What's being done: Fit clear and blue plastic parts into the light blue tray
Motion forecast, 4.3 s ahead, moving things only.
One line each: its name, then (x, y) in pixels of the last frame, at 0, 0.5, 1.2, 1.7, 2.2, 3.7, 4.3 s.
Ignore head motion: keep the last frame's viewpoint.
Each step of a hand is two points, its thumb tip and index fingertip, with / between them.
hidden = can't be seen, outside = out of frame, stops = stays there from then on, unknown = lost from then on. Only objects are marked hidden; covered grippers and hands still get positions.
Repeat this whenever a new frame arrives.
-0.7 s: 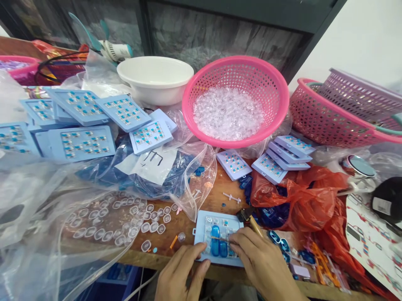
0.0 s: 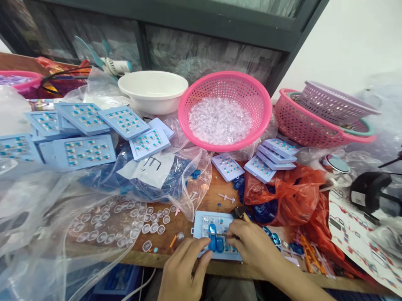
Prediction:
thin metal tweezers: (223, 236) (221, 241) (259, 228) (268, 234) (264, 234) (266, 237) hidden
left hand: (206, 254)/(210, 246) (204, 251)/(207, 243) (226, 237)/(228, 239) (224, 234)/(226, 233) (217, 242)/(222, 244) (211, 238)/(220, 246) (236, 251)/(231, 225)
right hand: (230, 240)/(229, 246) (236, 243)/(225, 242) (250, 227)/(244, 229) (257, 232)/(253, 237) (255, 234)/(251, 238) (261, 234)/(253, 237) (317, 246)/(305, 237)

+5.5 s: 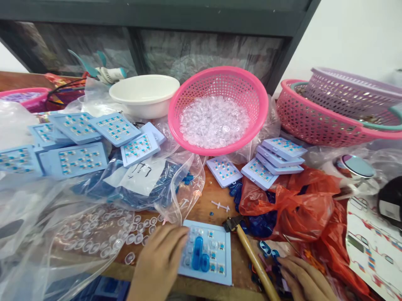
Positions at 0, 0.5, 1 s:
left hand: (184, 238)/(189, 235) (143, 250)/(155, 240) (154, 250)/(160, 243)

